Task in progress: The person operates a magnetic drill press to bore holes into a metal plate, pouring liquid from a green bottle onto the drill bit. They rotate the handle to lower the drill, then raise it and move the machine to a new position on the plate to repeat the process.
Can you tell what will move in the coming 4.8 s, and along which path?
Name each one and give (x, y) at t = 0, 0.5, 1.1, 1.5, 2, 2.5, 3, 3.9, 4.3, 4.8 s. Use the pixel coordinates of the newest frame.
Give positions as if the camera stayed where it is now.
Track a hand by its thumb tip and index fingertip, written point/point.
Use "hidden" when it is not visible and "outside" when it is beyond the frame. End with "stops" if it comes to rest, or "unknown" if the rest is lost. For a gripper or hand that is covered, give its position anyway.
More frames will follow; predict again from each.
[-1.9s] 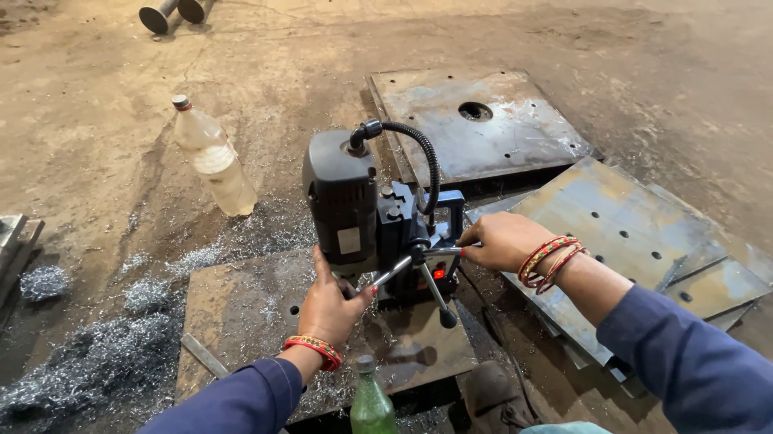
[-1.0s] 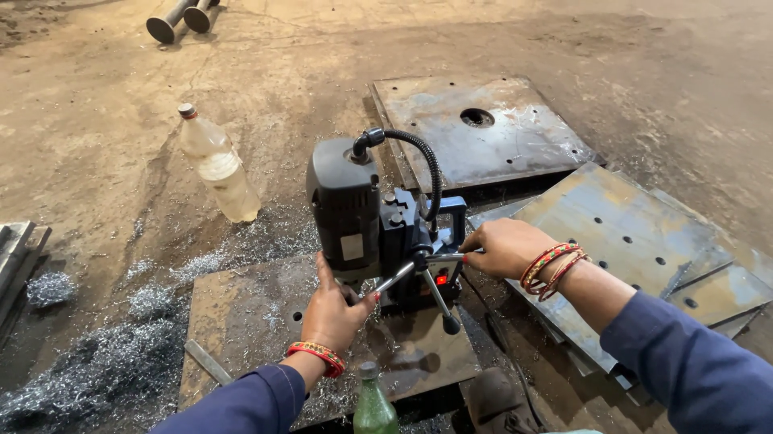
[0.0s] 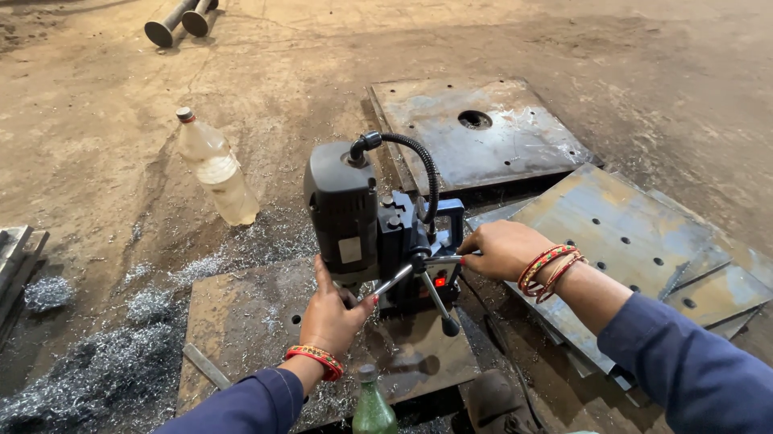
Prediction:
left hand: (372, 299)/(307, 255) (371, 299)/(307, 255) (372, 299)/(308, 255) (371, 299)/(307, 255) (370, 299)/(307, 254) (370, 300)/(307, 254) (371, 301)/(306, 254) (362, 288)/(307, 256) (344, 393)/(335, 405) (383, 416)/(372, 420)

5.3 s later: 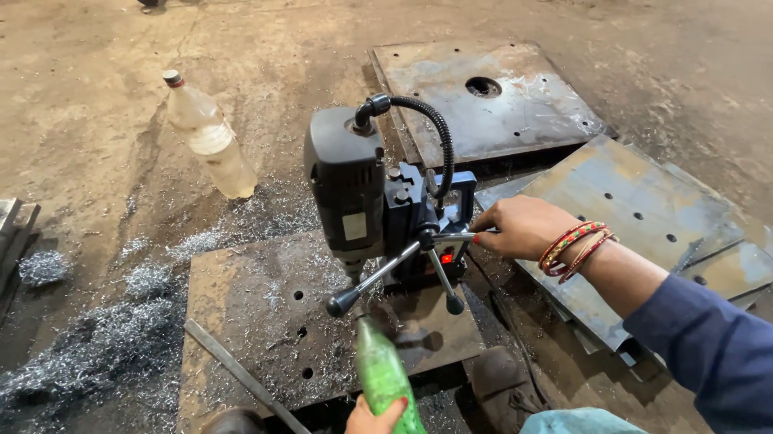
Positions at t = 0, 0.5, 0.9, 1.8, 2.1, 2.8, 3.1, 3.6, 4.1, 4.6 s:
green plastic bottle: (385, 380) (381, 380) (383, 379) (389, 409) stops
left hand: (399, 400)/(387, 395) (395, 394)/(380, 393) (397, 393)/(376, 397) outside/(404, 413) outside (365, 283)/(356, 286) (381, 288)/(367, 291) (377, 297)/(372, 290) (375, 306)/(367, 278) (377, 304)/(366, 281)

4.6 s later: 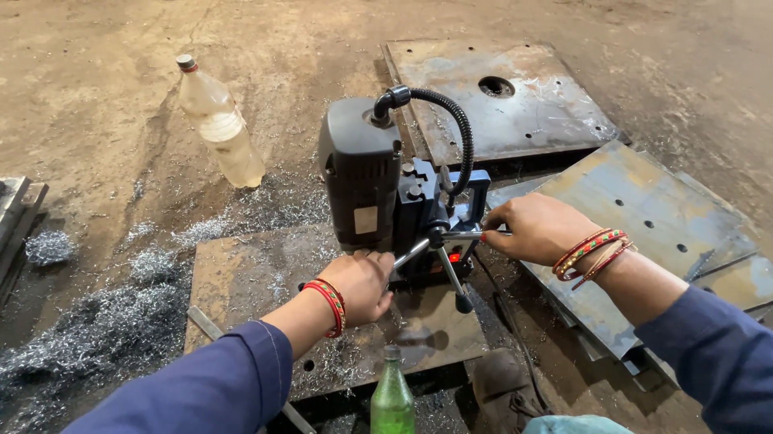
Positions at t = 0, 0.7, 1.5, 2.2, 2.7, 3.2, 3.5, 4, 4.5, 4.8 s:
left hand: (386, 296)/(375, 272) (387, 284)/(368, 279) (385, 278)/(364, 275) (393, 282)/(354, 275) (392, 282)/(362, 275) (394, 279)/(370, 266) (394, 278)/(374, 264) (393, 279)/(375, 260) (393, 277)/(371, 257) (393, 279)/(366, 256)

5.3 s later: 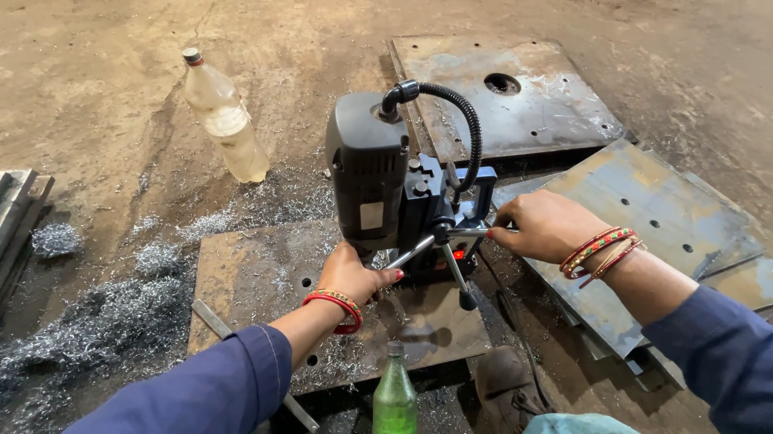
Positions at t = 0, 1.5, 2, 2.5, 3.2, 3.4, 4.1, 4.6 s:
left hand: (399, 273)/(374, 252) (401, 270)/(378, 289) stops
right hand: (496, 234)/(499, 229) (494, 233)/(494, 224) (494, 233)/(493, 225) (487, 225)/(501, 222) (512, 202)/(505, 217) (526, 196)/(508, 217) stops

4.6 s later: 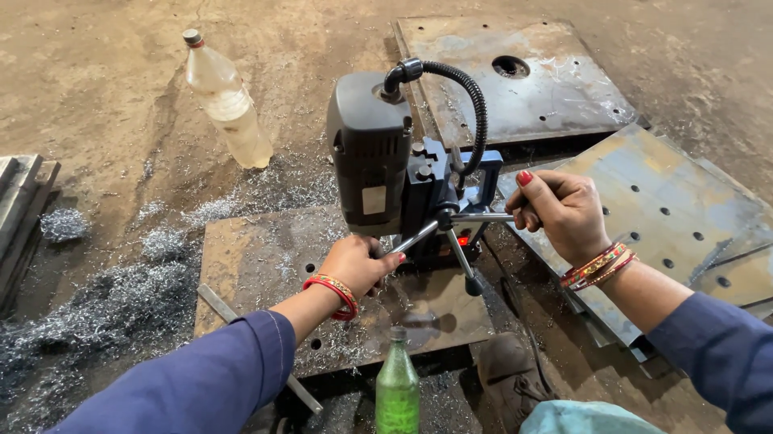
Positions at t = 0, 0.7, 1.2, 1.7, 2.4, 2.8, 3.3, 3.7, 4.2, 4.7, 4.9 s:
left hand: (403, 257)/(383, 273) (402, 257)/(382, 272) (402, 257)/(382, 271) (402, 258)/(383, 273) (402, 257)/(382, 273) (402, 256)/(384, 273) (345, 234)/(358, 251) (301, 156)/(319, 169) (311, 131)/(334, 146) (312, 127)/(342, 145) (315, 127)/(345, 147)
right hand: (525, 176)/(512, 203) (539, 180)/(515, 207) (534, 177)/(518, 208) (534, 175)/(519, 207) (534, 176)/(519, 208) (533, 176)/(518, 208) (538, 166)/(530, 201) stops

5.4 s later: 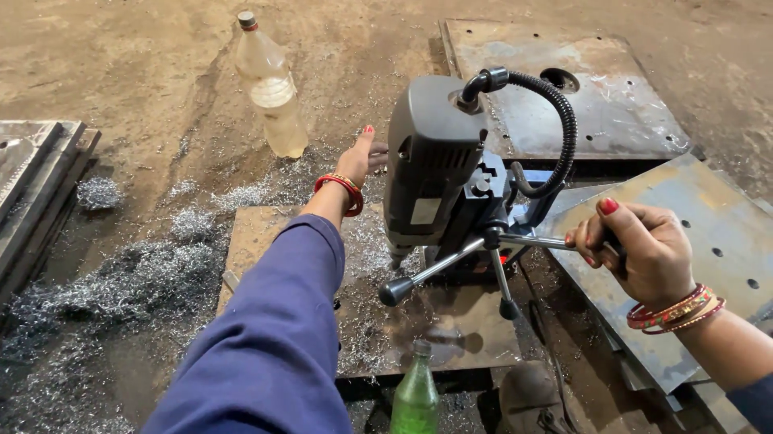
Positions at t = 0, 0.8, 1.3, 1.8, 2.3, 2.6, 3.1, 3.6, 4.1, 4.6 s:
left hand: (367, 127)/(388, 147) (404, 153)/(404, 164) (341, 246)/(344, 247) (383, 280)/(424, 261) (349, 259)/(361, 255) (326, 156)/(327, 172) (387, 133)/(400, 138) (346, 110)/(368, 124) (309, 124)/(320, 136) (423, 294)/(402, 290)
right hand: (612, 203)/(596, 242) (607, 204)/(594, 244) (608, 204)/(593, 243) (605, 205)/(589, 244) (607, 204)/(590, 242) (604, 201)/(588, 239) (599, 204)/(584, 243) (599, 204)/(586, 244) (598, 201)/(583, 243) (592, 190)/(579, 232)

